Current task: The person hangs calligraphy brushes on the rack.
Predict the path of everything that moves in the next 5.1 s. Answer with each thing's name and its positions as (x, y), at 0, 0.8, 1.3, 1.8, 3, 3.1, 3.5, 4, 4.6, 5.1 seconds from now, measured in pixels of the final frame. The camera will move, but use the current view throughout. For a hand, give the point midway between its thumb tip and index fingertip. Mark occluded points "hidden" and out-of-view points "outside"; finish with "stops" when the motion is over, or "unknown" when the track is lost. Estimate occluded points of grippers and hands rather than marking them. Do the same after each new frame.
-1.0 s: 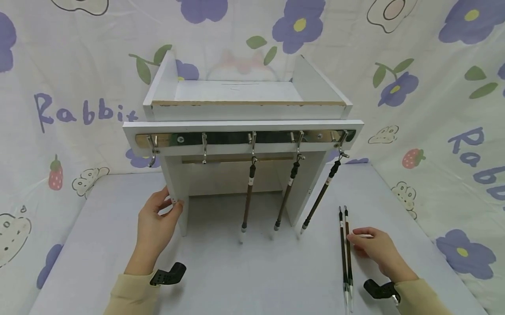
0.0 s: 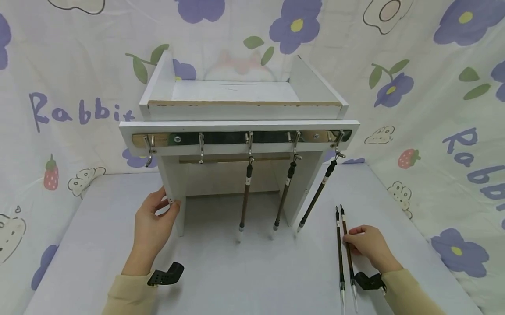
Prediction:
brown-handled calligraphy brush: (348, 251) (364, 228) (355, 218) (351, 209) (313, 211) (309, 212) (295, 213) (271, 219) (249, 218) (232, 216)
right hand: (343, 230) (355, 207) (350, 199) (345, 198) (311, 206) (307, 207) (294, 208) (273, 214) (252, 215) (237, 212)

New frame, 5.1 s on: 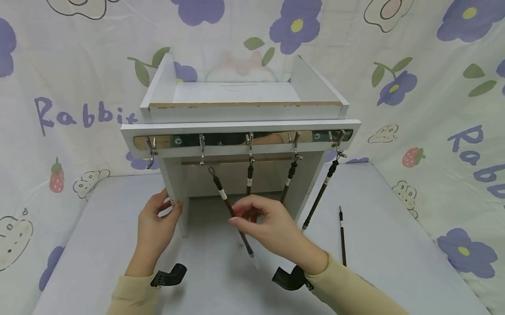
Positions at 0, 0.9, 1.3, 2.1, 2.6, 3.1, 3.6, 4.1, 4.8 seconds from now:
brown-handled calligraphy brush: (234, 217) (229, 215) (229, 217) (211, 209) (210, 207) (208, 204) stops
right hand: (238, 213) (231, 208) (231, 209) (217, 204) (216, 203) (216, 201) (226, 208) (275, 213) (325, 220)

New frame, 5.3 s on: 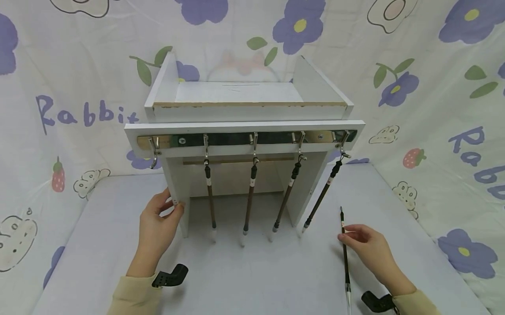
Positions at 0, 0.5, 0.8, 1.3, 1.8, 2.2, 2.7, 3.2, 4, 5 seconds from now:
black-handled calligraphy brush: (346, 255) (346, 255) (346, 254) (349, 254) (352, 251) (360, 242) (366, 227) (369, 222) (395, 216) (323, 215)
right hand: (337, 224) (339, 231) (339, 233) (340, 234) (341, 233) (345, 222) (346, 210) (346, 209) (348, 205) (299, 206)

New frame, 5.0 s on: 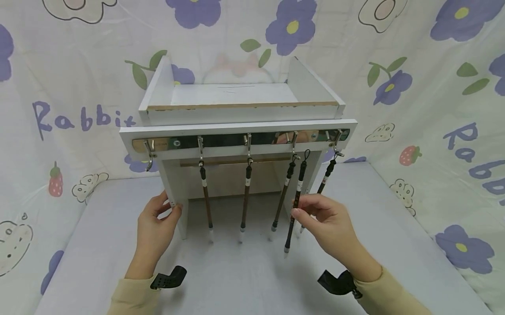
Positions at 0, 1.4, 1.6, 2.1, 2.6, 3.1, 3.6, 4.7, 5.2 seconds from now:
black-handled calligraphy brush: (295, 208) (218, 214) (209, 215) (196, 217) (193, 214) (193, 215) (193, 220) (191, 213) (195, 210)
right hand: (295, 205) (226, 214) (217, 213) (203, 212) (200, 210) (200, 210) (198, 212) (199, 211) (201, 206)

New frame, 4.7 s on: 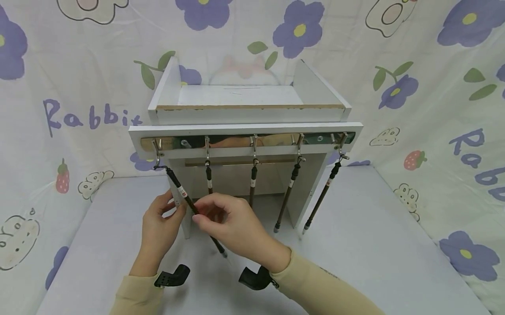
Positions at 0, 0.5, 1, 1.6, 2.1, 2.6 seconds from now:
black-handled calligraphy brush: (196, 212) (200, 209) (198, 207) (199, 208) (194, 216) (175, 213)
right hand: (204, 210) (206, 205) (206, 204) (206, 204) (200, 209) (185, 211)

